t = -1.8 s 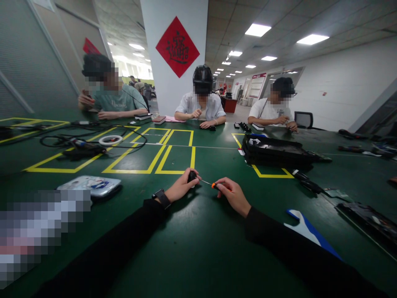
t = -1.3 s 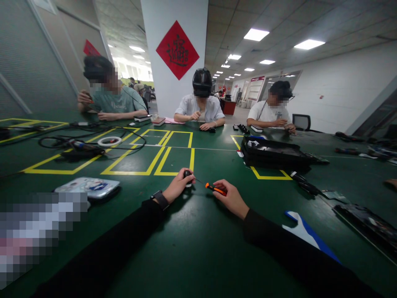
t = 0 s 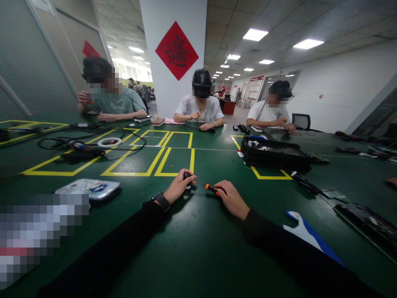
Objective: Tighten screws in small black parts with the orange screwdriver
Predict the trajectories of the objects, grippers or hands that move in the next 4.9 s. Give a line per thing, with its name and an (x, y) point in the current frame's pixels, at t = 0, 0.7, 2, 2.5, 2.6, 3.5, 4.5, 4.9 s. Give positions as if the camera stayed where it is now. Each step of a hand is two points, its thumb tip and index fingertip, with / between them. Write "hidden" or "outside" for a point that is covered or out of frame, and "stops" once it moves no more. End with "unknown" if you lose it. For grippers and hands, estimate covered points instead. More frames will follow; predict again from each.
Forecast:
right hand: (218, 190)/(214, 189) (217, 192)/(214, 191) (215, 199)/(217, 196) (214, 193)/(212, 187) (216, 189)/(211, 189) (215, 189)/(211, 186) (217, 186)/(213, 188) (214, 191)/(212, 185)

